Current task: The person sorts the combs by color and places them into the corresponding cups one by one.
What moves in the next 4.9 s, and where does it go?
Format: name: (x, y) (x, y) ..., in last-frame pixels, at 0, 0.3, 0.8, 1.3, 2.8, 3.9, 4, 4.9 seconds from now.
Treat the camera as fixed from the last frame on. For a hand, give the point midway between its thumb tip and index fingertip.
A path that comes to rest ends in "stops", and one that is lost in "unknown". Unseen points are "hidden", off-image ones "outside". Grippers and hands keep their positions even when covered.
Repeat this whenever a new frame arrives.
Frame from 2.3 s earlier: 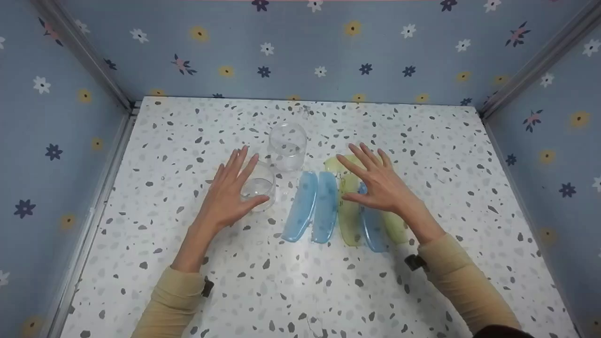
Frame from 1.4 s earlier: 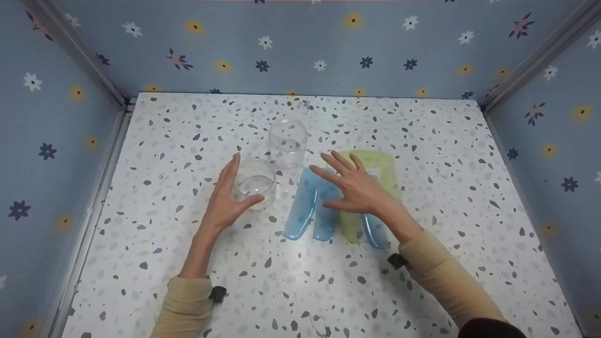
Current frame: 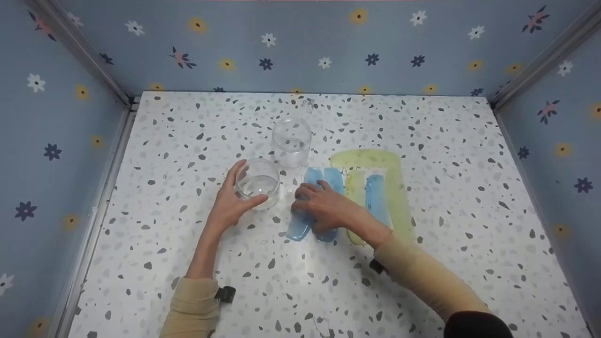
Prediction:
blue plastic comb: (302, 204) (303, 204) (302, 204) (300, 207) (314, 176) (299, 161) (298, 161) (289, 167)
clear plastic cup: (257, 183) (258, 183) (257, 183) (257, 183) (273, 183) (283, 185) stops
left hand: (249, 174) (250, 173) (250, 173) (250, 173) (265, 174) (278, 177) stops
right hand: (299, 214) (298, 215) (298, 213) (295, 212) (305, 171) (291, 158) (290, 159) (284, 165)

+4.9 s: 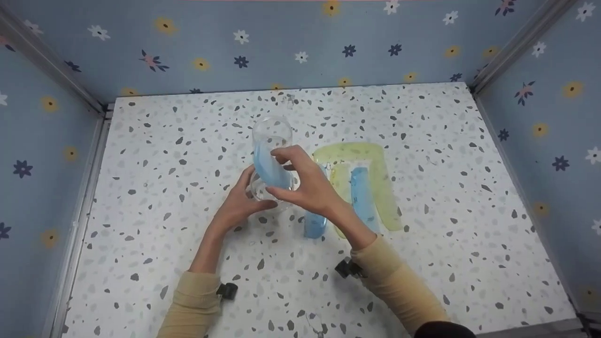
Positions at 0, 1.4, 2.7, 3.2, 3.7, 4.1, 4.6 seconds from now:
blue plastic comb: (269, 167) (258, 185) stops
blue plastic comb: (316, 211) (316, 211) (316, 211) (316, 211) (312, 201) stops
right hand: (263, 166) (261, 177) (294, 164) (302, 168) (308, 180) (307, 183) (304, 184)

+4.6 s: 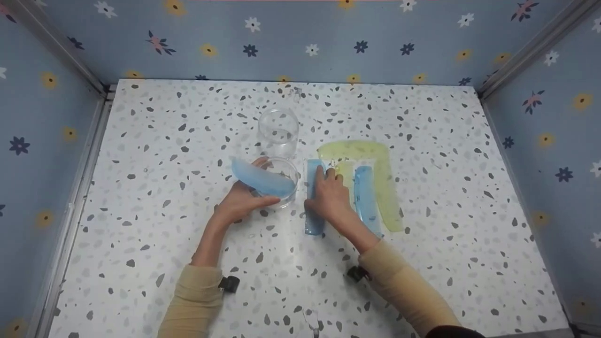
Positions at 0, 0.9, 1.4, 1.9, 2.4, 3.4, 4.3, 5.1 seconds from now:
blue plastic comb: (315, 196) (315, 193) (319, 177) (320, 158) (319, 137) (281, 157) (261, 175) (262, 176)
right hand: (307, 179) (309, 179) (314, 163) (318, 144) (316, 127) (276, 149) (269, 161) (297, 155)

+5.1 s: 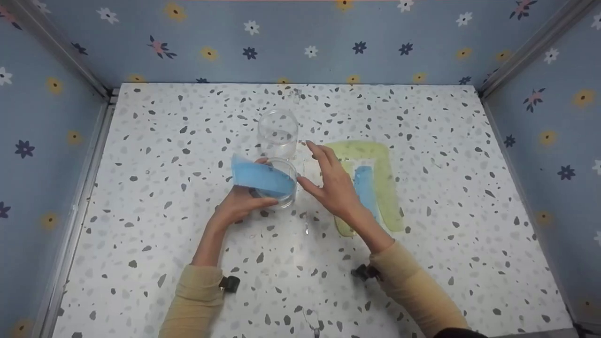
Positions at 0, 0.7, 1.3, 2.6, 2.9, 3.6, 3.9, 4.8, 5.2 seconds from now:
blue plastic comb: (366, 200) (366, 200) (365, 203) (365, 201) (365, 201) (365, 200) (363, 193) (345, 158) (329, 146)
right hand: (296, 155) (327, 162) (347, 175) (358, 189) (358, 190) (360, 190) (357, 182) (341, 151) (324, 141)

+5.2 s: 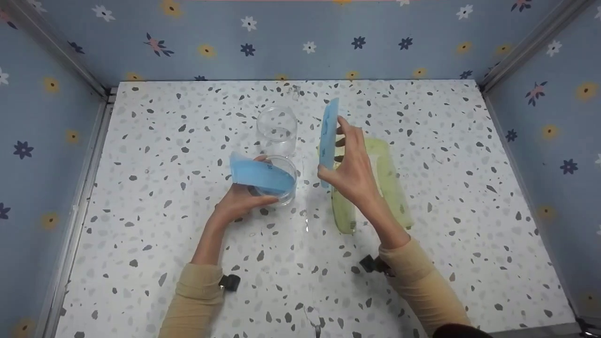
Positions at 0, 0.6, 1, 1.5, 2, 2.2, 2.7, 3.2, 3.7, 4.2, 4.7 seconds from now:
blue plastic comb: (260, 177) (260, 177) (260, 177) (260, 177) (260, 177) (260, 176) (248, 173) (235, 169) (223, 164) (214, 157) (210, 154)
blue plastic comb: (261, 175) (261, 175) (261, 175) (261, 175) (261, 175) (261, 174) (249, 171) (236, 168) (224, 163) (215, 156) (211, 153)
blue plastic comb: (328, 143) (298, 137) (283, 142) (275, 152) (262, 171) (262, 171) (249, 170) (237, 167) (225, 161) (216, 155) (212, 151)
clear plastic cup: (276, 179) (276, 179) (276, 180) (276, 180) (277, 179) (277, 179) (265, 176) (254, 172) (243, 165) (235, 158) (230, 155)
left hand: (265, 172) (266, 172) (266, 172) (264, 173) (266, 172) (265, 171) (253, 170) (241, 165) (228, 158) (221, 151) (216, 147)
right hand: (323, 138) (293, 133) (277, 138) (270, 150) (272, 153) (279, 154) (314, 154) (352, 156) (379, 159) (388, 170) (385, 176)

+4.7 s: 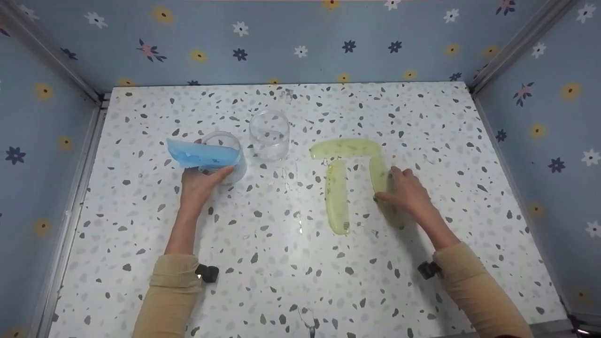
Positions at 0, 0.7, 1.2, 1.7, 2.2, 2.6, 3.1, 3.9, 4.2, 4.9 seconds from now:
left hand: (209, 150) (195, 155) (179, 145) (176, 129) (205, 120) (234, 121) (256, 125) (260, 125) stops

